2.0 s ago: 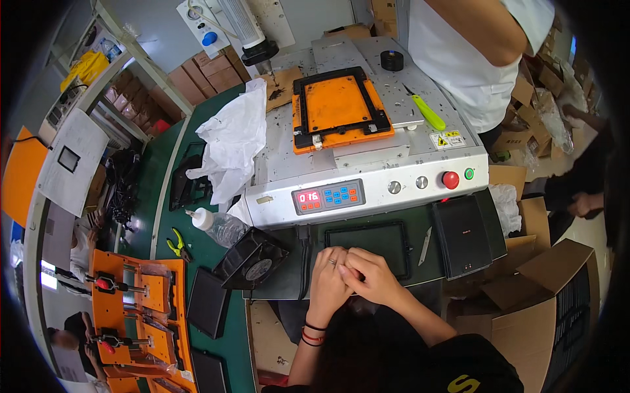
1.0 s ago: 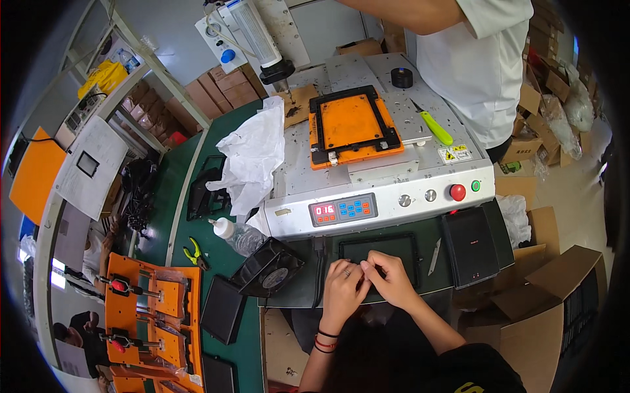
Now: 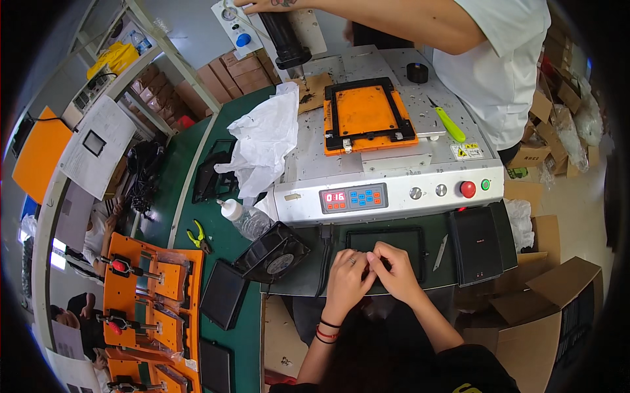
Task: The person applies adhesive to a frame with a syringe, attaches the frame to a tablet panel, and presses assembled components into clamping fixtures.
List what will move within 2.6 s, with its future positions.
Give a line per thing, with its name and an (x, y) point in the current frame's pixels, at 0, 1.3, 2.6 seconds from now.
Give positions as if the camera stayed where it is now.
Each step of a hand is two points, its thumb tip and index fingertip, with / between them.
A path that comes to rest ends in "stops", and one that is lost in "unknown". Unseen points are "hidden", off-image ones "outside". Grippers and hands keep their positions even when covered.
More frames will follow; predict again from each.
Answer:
right hand: (370, 255)/(378, 264) (369, 254)/(376, 261) outside/(108, 344)

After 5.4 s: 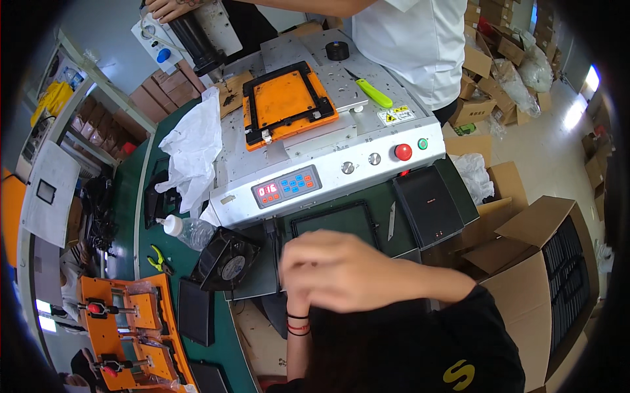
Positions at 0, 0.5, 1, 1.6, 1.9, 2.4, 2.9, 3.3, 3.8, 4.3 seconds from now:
left hand: (321, 243)/(323, 249) (317, 247)/(311, 254) unknown
right hand: (305, 296)/(302, 289) (415, 227)/(433, 195) (417, 236)/(447, 191) (322, 246)/(320, 242) (321, 240)/(323, 239) (324, 237)/(324, 236) (328, 232)/(325, 230) (319, 226)/(313, 225) outside unknown

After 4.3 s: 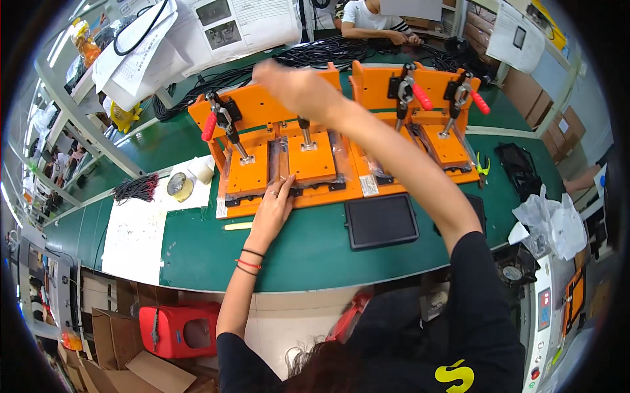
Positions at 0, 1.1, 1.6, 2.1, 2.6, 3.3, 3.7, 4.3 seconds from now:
black tablet panel: (315, 184) (311, 187) (317, 185) (372, 265) (409, 236) (383, 220) (389, 220) (389, 220)
clear plastic film: (337, 162) (311, 173) (314, 171) (323, 196) (321, 197) (296, 202) (313, 228) (315, 240)
red-handled toggle clamp: (302, 116) (297, 69) stops
left hand: (288, 199)/(291, 174) (280, 180)/(286, 162) (292, 179)/(289, 155) (295, 175)/(286, 152) (301, 208)/(274, 184) (273, 243)/(281, 230) (300, 265)/(315, 253) (290, 240)/(290, 228)
right hand: (266, 87)/(256, 75) (305, 186)/(294, 202) (322, 186)/(313, 201) (407, 284)/(399, 296) (448, 235)/(442, 242) (413, 210)/(420, 222) (343, 205)/(351, 186) (340, 214)/(335, 206)

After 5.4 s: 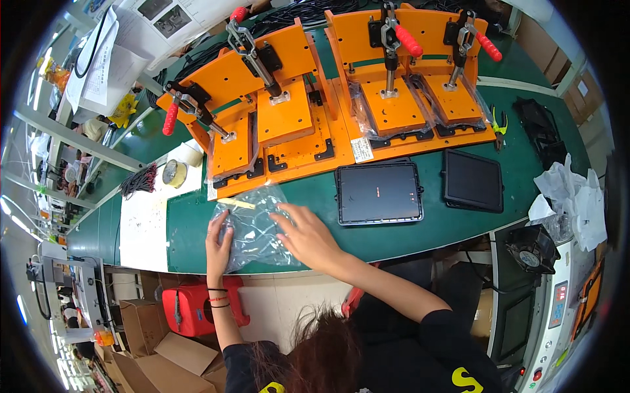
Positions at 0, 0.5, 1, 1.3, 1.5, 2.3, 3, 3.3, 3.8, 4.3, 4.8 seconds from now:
black tablet panel: (232, 176) (232, 176) (232, 176) (232, 176) (232, 176) (232, 176) (232, 176) (232, 176) (226, 162) (218, 168) (224, 167)
clear plastic film: (253, 147) (253, 147) (253, 147) (253, 147) (253, 147) (253, 147) (253, 147) (253, 147) (253, 147) (229, 159) (230, 158)
red-handled toggle clamp: (183, 104) (183, 104) (183, 104) (183, 104) (183, 104) (178, 100) (173, 97) (180, 97) (166, 86) stops
left hand: (229, 228)/(224, 211) (250, 239)/(226, 209) (220, 205)/(227, 197) (340, 220)/(364, 185) (404, 287)/(430, 259) (452, 309)/(471, 281) (207, 182)/(204, 181) (214, 172)/(207, 172) (203, 169)/(214, 159) (229, 167)/(236, 165) (232, 167)/(237, 165)
right hand: (282, 233)/(276, 215) (286, 248)/(276, 220) (295, 226)/(287, 216) (366, 236)/(374, 216) (481, 246)/(504, 186) (480, 304)/(514, 258) (179, 135)/(161, 128) (177, 128)/(174, 130) (189, 39)/(185, 27) (259, 154)/(234, 142) (245, 150)/(241, 145)

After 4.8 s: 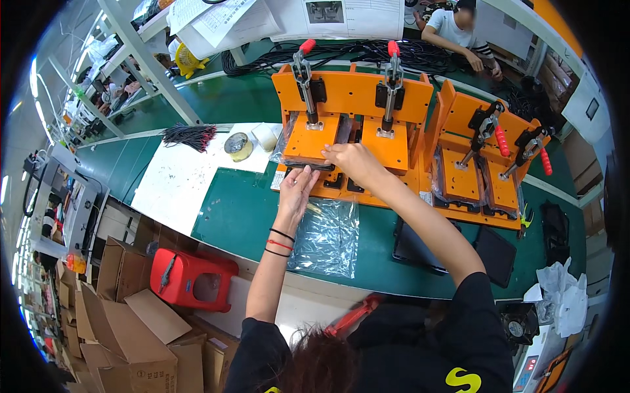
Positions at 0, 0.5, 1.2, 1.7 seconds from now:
black tablet panel: (306, 166) (308, 173) (210, 215) (190, 240)
clear plastic film: (310, 159) (311, 160) (309, 169) (303, 178)
left hand: (306, 168)/(310, 168) (300, 180)/(301, 183) (188, 241)/(193, 242) (179, 278)/(182, 268)
right hand: (329, 159)/(325, 153) (328, 159)/(327, 153) (326, 164)/(329, 159) (312, 207)/(308, 198)

